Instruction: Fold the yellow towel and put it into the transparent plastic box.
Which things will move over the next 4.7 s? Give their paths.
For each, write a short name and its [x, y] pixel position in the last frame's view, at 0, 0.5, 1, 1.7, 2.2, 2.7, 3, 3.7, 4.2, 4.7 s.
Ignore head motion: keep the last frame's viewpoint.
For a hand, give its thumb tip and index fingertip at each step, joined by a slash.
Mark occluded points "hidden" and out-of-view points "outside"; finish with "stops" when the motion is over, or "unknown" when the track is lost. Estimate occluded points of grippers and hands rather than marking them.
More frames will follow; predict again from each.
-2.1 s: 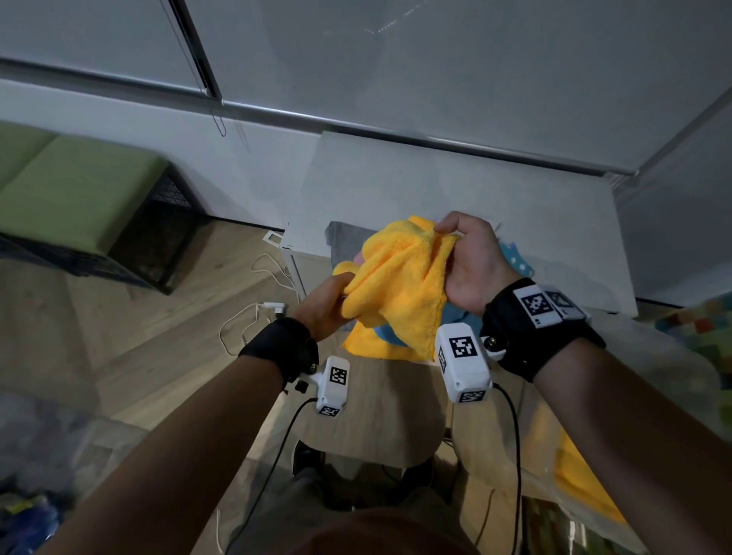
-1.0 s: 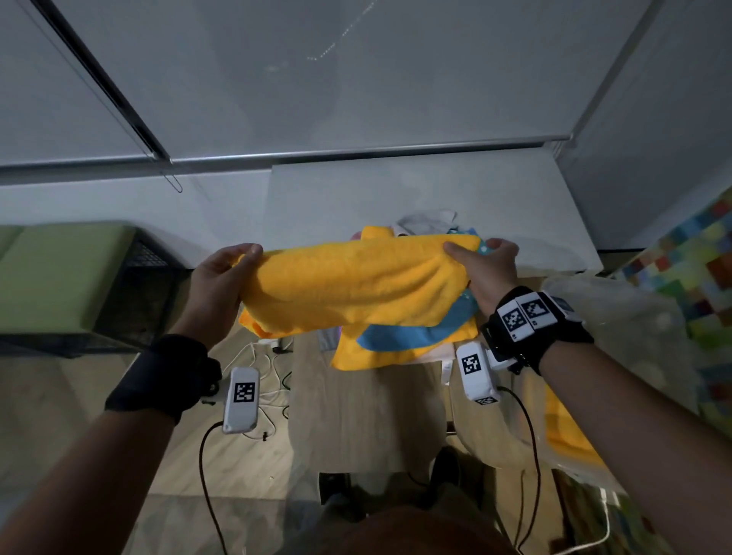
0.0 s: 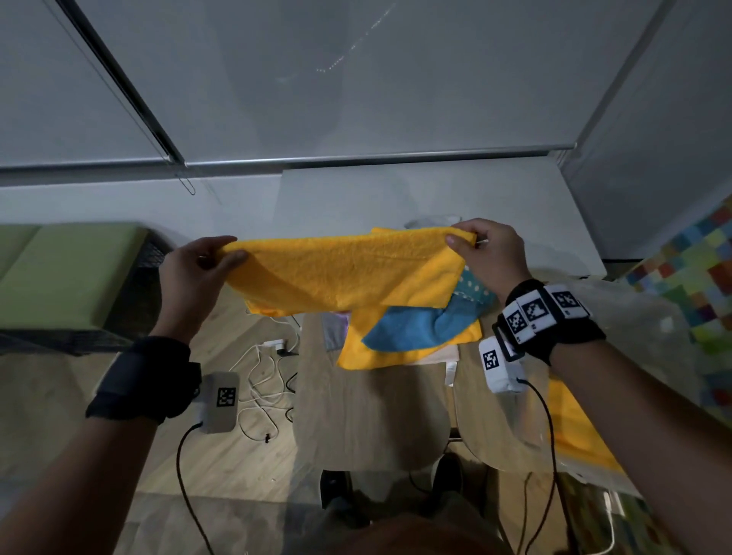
yellow towel: [349, 272] [364, 310] [371, 378] [372, 359] [376, 400] [378, 400] [351, 399] [354, 397] [385, 397] [386, 401]
left hand: [243, 252]/[233, 238] [260, 294]/[259, 300] [294, 366]/[289, 369] [301, 353]/[300, 364] [301, 397]/[294, 398] [320, 403]/[307, 405] [319, 392]/[310, 396] [327, 391]/[316, 376] [387, 391]/[376, 363] [377, 396]/[352, 391]
right hand: [450, 236]/[452, 231] [450, 253]/[452, 253] [443, 350]/[453, 343] [446, 355]/[443, 362] [451, 396]/[458, 382] [444, 395]/[456, 397] [384, 401]/[394, 382] [375, 408]/[374, 386] [404, 374]/[401, 384] [395, 385]/[416, 368]

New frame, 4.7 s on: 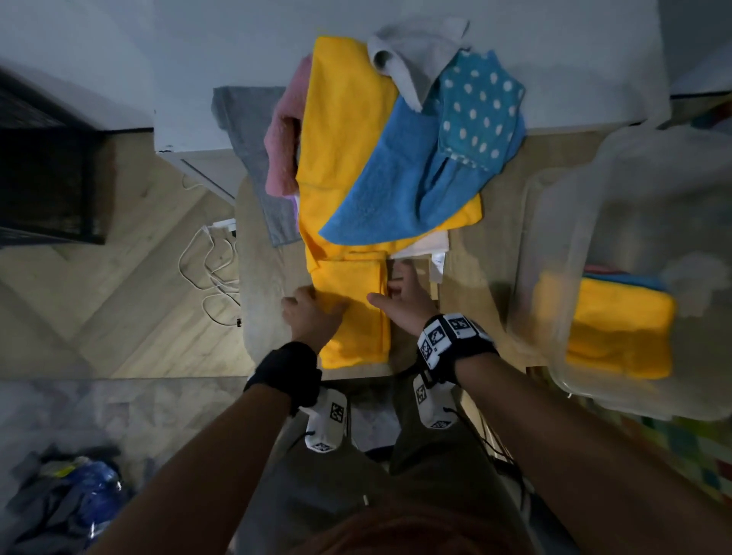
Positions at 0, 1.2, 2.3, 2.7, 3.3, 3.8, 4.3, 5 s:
yellow towel: [355, 314] [415, 290] [630, 337] [618, 335] [641, 331] stops
yellow towel: [341, 140] [341, 140] [341, 140] [341, 140] [341, 140] [341, 140] [341, 136] [326, 161]
blue towel: [403, 185] [403, 185] [403, 185] [403, 185] [403, 185] [403, 185] [411, 171] [387, 187]
left hand: [344, 303]/[312, 296] [380, 303]/[396, 278] [578, 345]/[613, 291] [569, 339]/[608, 299] [617, 281]/[590, 264] [366, 210]/[359, 200] [337, 243]/[338, 215] [327, 269]/[303, 292]
right hand: [365, 294]/[393, 266] [478, 224]/[493, 201] [667, 337]/[656, 303] [655, 346]/[639, 312] [658, 295]/[635, 286] [458, 224]/[466, 215] [364, 253]/[368, 203] [386, 255]/[358, 190]

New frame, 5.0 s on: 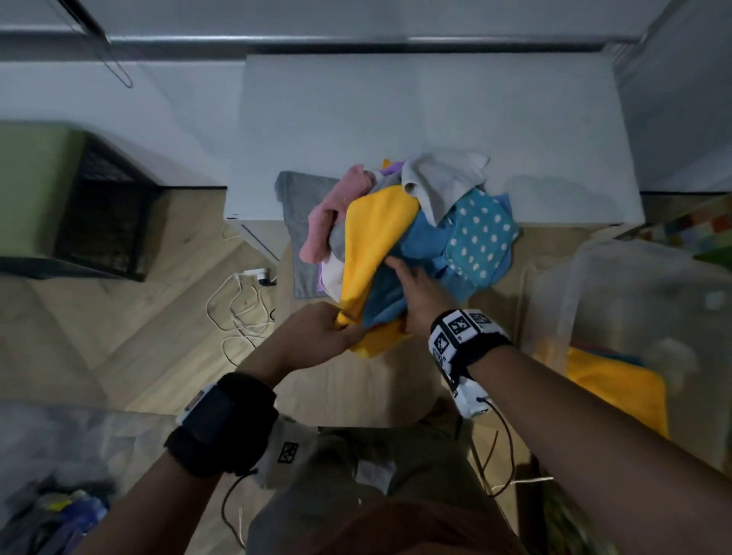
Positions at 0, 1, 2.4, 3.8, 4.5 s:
yellow towel: [368, 246] [353, 282] [321, 289] [334, 224] [318, 263]
blue towel: [409, 263] [409, 276] [359, 369] stops
left hand: [363, 327]/[340, 343] [309, 292]/[295, 307] [304, 232]/[303, 241] [183, 215]/[202, 225] [190, 189]/[192, 197]
right hand: [405, 317]/[386, 264] [413, 287]/[402, 267] [337, 234]/[327, 231] [406, 100]/[435, 90] [422, 191]/[438, 196]

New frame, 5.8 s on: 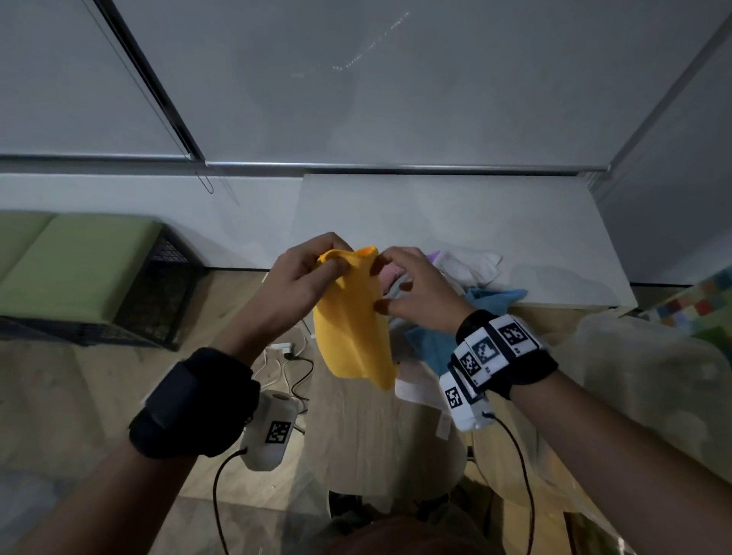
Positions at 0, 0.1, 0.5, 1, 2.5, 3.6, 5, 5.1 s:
yellow towel: [352, 318] [350, 322] [331, 322] [320, 388] [368, 421] [349, 437] [395, 437] [399, 435]
left hand: [343, 257]/[355, 267] [338, 262]/[346, 277] [290, 273]/[293, 273] [318, 317]/[324, 323] [360, 387]/[359, 385] [331, 408]/[342, 405] [376, 430]/[375, 404] [374, 425]/[366, 408]
right hand: [375, 307]/[372, 265] [370, 315]/[371, 259] [371, 316]/[402, 327] [348, 394]/[385, 388] [387, 442]/[393, 435] [372, 471]/[373, 446] [427, 417]/[437, 412] [431, 417]/[441, 415]

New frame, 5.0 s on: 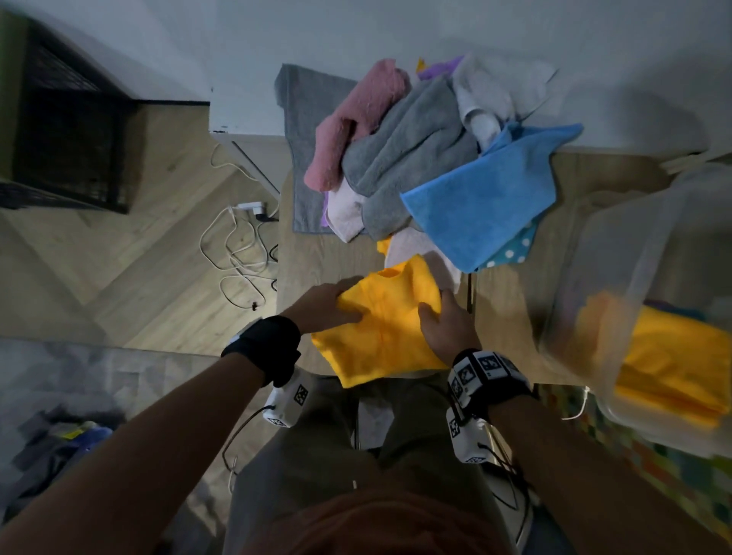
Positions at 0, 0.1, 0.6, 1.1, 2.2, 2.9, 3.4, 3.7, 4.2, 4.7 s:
yellow towel: [384, 323] [389, 320] [392, 324] [402, 325] [395, 329] [395, 329] [389, 329] [373, 329] [359, 329] [353, 318]
left hand: [361, 317]/[360, 284] [359, 311]/[349, 289] [355, 322]/[352, 283] [384, 323]/[382, 306] [342, 315]/[352, 305] [348, 315]/[356, 288] [358, 336]/[371, 298] [330, 300]/[339, 287] [352, 282]/[340, 278] [350, 298]/[361, 277]
right hand: [424, 302]/[436, 294] [430, 302]/[441, 298] [433, 316]/[445, 300] [435, 321]/[446, 303] [450, 325]/[465, 308] [441, 325]/[453, 311] [422, 324]/[438, 311] [394, 331]/[411, 309] [381, 324]/[399, 299] [350, 310]/[371, 279]

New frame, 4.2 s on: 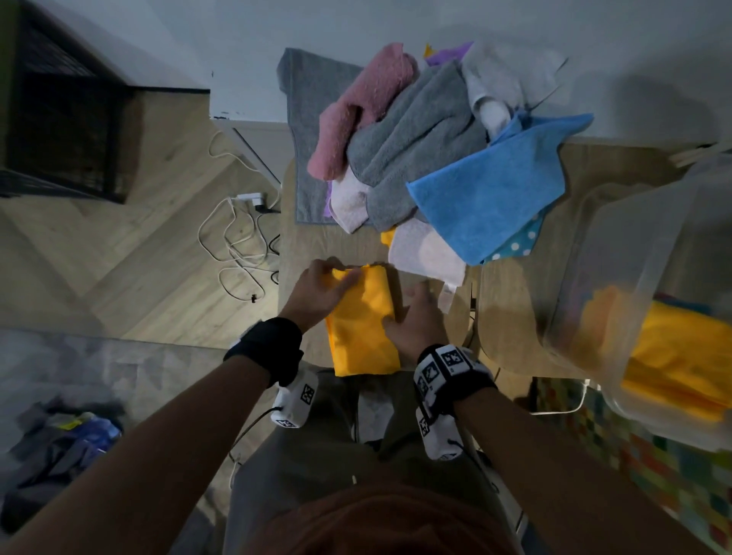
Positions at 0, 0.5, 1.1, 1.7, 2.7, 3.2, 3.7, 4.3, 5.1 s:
yellow towel: [363, 322] [363, 332] hidden hidden outside outside outside stops
transparent plastic box: [652, 298] [652, 298] [652, 298] [652, 298] [652, 298] [652, 298] [657, 294] [705, 285] [627, 333]
left hand: [355, 273]/[343, 270] [354, 289]/[365, 269] [465, 229]/[471, 213] outside [625, 360]/[696, 321] [639, 381]/[663, 345] [635, 314]/[607, 283] [700, 229]/[716, 184] outside
right hand: [385, 317]/[403, 292] [354, 302]/[375, 271] [498, 247]/[516, 220] outside outside/[724, 360] [697, 391]/[705, 361] outside outside outside

